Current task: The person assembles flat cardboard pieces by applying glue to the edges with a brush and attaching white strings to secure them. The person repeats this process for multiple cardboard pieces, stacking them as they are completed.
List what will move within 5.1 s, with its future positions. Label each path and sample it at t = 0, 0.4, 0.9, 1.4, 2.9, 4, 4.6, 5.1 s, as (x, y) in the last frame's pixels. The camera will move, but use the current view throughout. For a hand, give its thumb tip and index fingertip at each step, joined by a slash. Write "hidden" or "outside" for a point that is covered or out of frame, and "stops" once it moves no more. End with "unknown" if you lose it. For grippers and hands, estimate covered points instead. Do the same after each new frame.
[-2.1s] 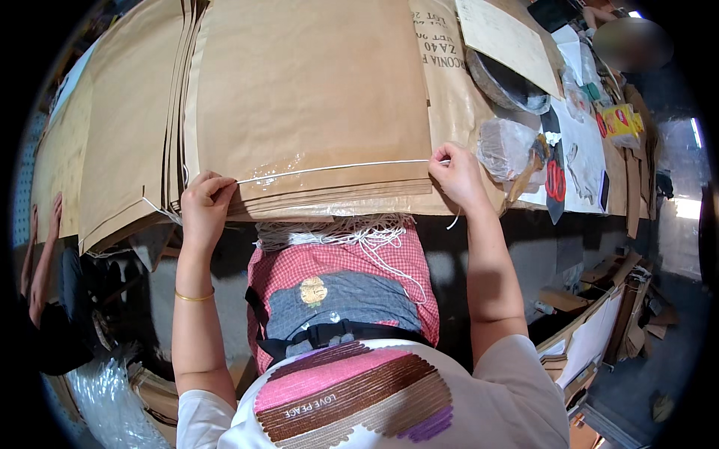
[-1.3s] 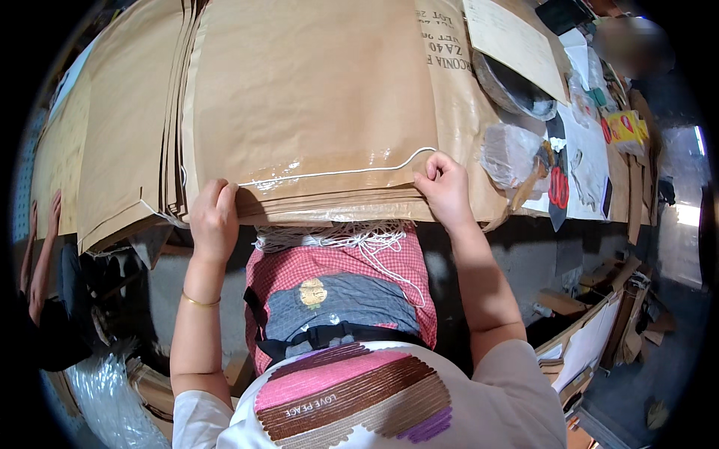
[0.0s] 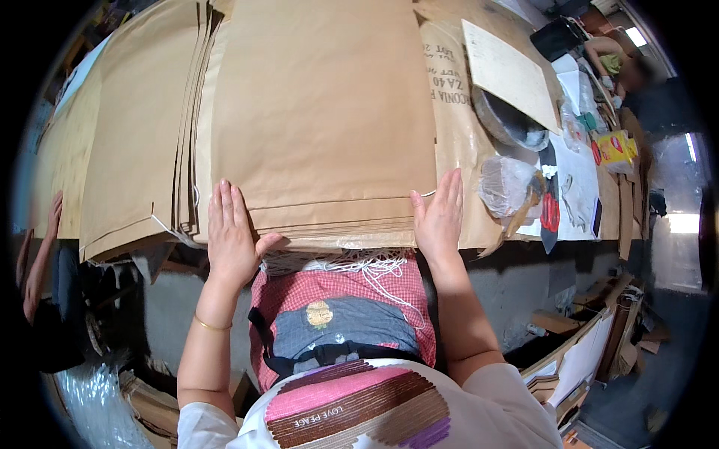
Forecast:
brown paper bag: (321, 95) (314, 90) (168, 115) (155, 116) (139, 117) stops
white string: (427, 194) (445, 218) (249, 193) (174, 211) stops
white string: hidden hidden hidden hidden hidden hidden (314, 293) (336, 236)
wooden glue brush: (524, 208) (524, 208) (524, 208) (524, 208) (385, 203) (386, 166) (531, 213) (531, 213)
left hand: (276, 230)/(232, 186) (225, 214)/(228, 215) (98, 242)/(99, 242) (91, 218)/(78, 214) (301, 271)/(298, 267) (252, 260)/(249, 248) (296, 313)/(289, 311) (194, 258)/(193, 251)
right hand: (410, 196)/(444, 170) (453, 202)/(447, 185) (265, 171)/(267, 155) (234, 260)/(223, 235) (401, 196)/(395, 184) (384, 170)/(392, 164) (494, 232)/(490, 215) (459, 232)/(451, 222)

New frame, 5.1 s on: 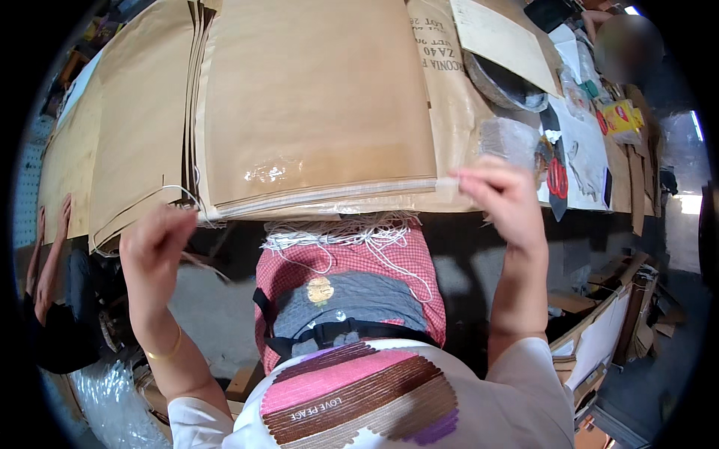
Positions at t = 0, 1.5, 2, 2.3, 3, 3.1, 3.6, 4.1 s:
brown paper bag: (318, 84) (309, 69) (303, 74) (315, 67) (314, 57) (302, 57) (126, 115) (143, 115)
white string: (326, 193) hidden (416, 142) (414, 153) (450, 172) (441, 221) (199, 185) (165, 200)
left hand: (189, 226)/(187, 217) (242, 185)/(237, 176) (281, 195)/(272, 155) (271, 205)/(226, 163) (226, 188)/(210, 179) (232, 199)/(235, 205) (86, 234)/(89, 240) (92, 224)/(80, 223)
right hand: (458, 189)/(449, 180) (400, 149)/(406, 152) (357, 168)/(361, 141) (396, 165)/(421, 136) (447, 165)/(453, 138) (444, 172)/(445, 146) (200, 172)/(200, 147) (433, 187)/(429, 174)

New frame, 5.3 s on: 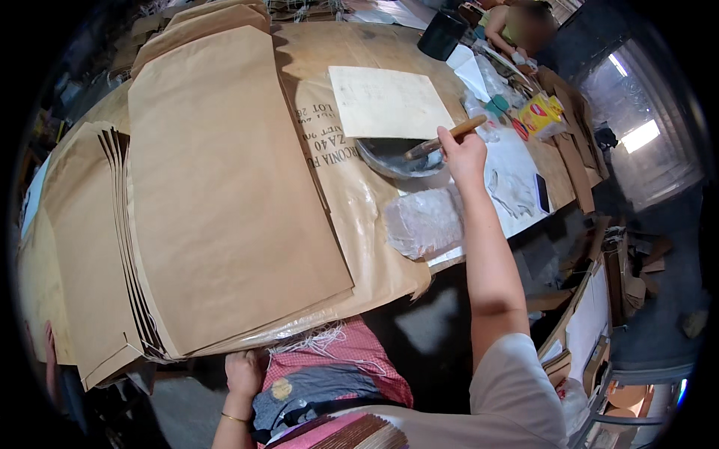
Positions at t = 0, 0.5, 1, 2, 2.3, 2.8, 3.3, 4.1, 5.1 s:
brown paper bag: (225, 180) (225, 180) (225, 180) (225, 180) (225, 180) (225, 180) (225, 180) (225, 180) (233, 225)
white string: hidden hidden hidden hidden hidden (231, 436) (252, 299) (259, 299) (272, 293)
wooden glue brush: (440, 139) (438, 131) (221, 333) (334, 266) (444, 228) (441, 234) stops
left hand: (260, 356)/(259, 347) (262, 374)/(258, 373) (222, 375)/(215, 371) (219, 363)/(215, 363) (236, 391)/(234, 393) outside (152, 323)/(150, 310) (194, 350)/(183, 332) (198, 330)/(198, 321)
right hand: (436, 129)/(442, 139) (424, 126)/(432, 138) (225, 336)/(217, 327) (335, 259)/(337, 256) (451, 242)/(441, 225) (314, 411)/(306, 410) (348, 266)/(347, 263) (350, 273)/(353, 267) (356, 267)/(360, 258)

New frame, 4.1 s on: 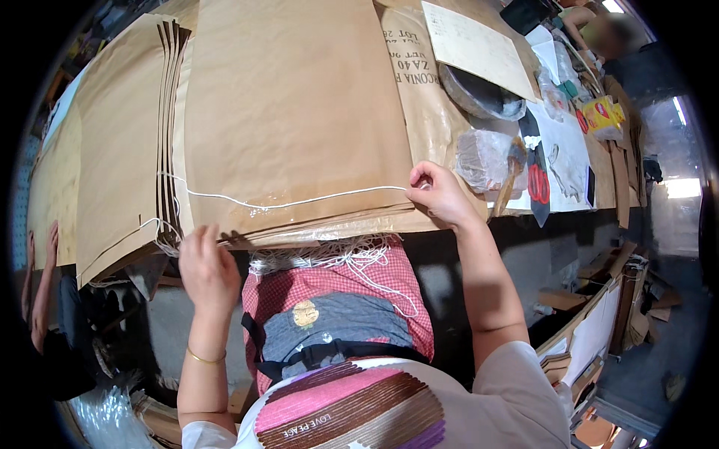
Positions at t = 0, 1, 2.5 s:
white string: (303, 201) (316, 199) (180, 194)
left hand: (214, 244)/(208, 220) (225, 223)/(227, 212) (227, 207)/(219, 212)
right hand: (409, 193)/(413, 187) (414, 191)/(420, 182) (378, 175)/(394, 177)

